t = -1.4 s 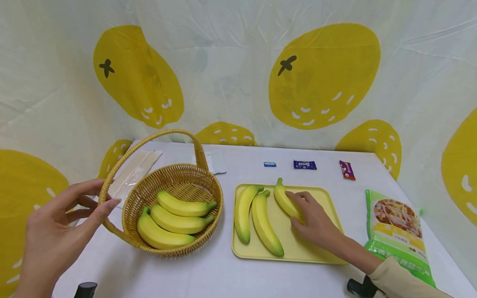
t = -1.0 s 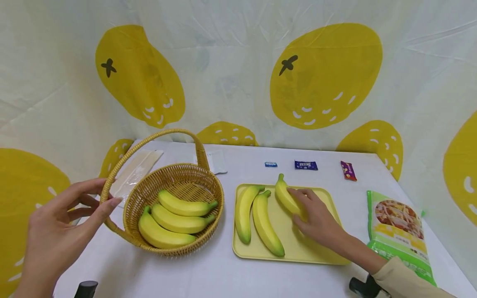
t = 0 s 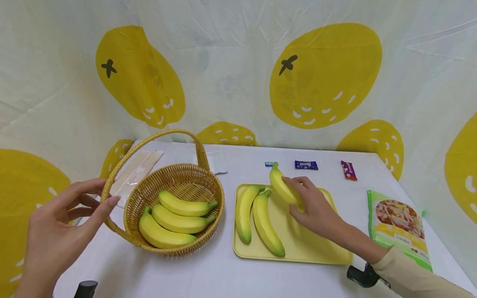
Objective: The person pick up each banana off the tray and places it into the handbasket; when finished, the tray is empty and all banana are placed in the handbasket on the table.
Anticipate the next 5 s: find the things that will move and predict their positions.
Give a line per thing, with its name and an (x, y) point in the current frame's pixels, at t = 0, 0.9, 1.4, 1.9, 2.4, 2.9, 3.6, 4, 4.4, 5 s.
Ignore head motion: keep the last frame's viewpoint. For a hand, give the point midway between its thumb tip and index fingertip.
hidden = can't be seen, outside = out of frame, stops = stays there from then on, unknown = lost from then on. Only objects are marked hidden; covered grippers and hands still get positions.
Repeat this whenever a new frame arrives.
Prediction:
yellow banana: (284, 189) (253, 183) (229, 181) (203, 187) (190, 184) (183, 185) (184, 191) stops
right hand: (291, 192) (262, 185) (238, 184) (214, 189) (198, 184) (189, 184) (191, 186) (206, 187) (227, 185) (250, 201)

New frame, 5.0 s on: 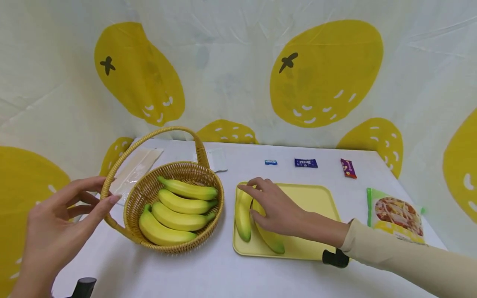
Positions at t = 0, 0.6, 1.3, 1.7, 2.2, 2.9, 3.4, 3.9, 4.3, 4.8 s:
yellow banana: (263, 228) (263, 228) (269, 214) (271, 208) (272, 205) (269, 192) (255, 186) (233, 185) (212, 188) (192, 190)
right hand: (249, 200) (256, 213) (275, 212) (278, 206) (279, 204) (276, 192) (262, 185) (241, 186) (221, 187) (201, 190)

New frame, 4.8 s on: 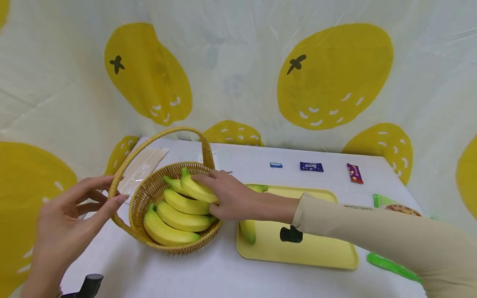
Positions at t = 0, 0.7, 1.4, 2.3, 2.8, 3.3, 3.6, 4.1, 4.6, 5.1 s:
yellow banana: (198, 191) (171, 208) (174, 220) (177, 226) stops
yellow banana: (247, 223) (247, 223) (247, 223) (247, 223) (247, 223) (247, 223) (253, 217) (273, 210) (274, 204) (274, 202)
right hand: (206, 191) (178, 208) (176, 219) (208, 209) (245, 200) (245, 209) (254, 210) (279, 211) (280, 204) (280, 202)

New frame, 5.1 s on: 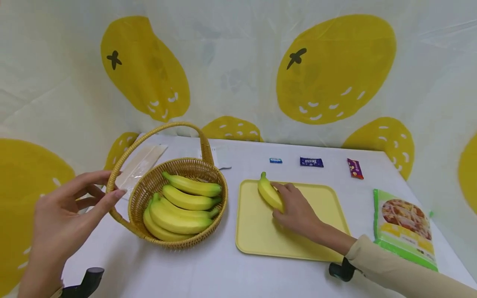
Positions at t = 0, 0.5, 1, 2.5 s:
yellow banana: (271, 196) (265, 184) (247, 175) (173, 198)
right hand: (279, 198) (272, 184) (254, 176) (183, 198)

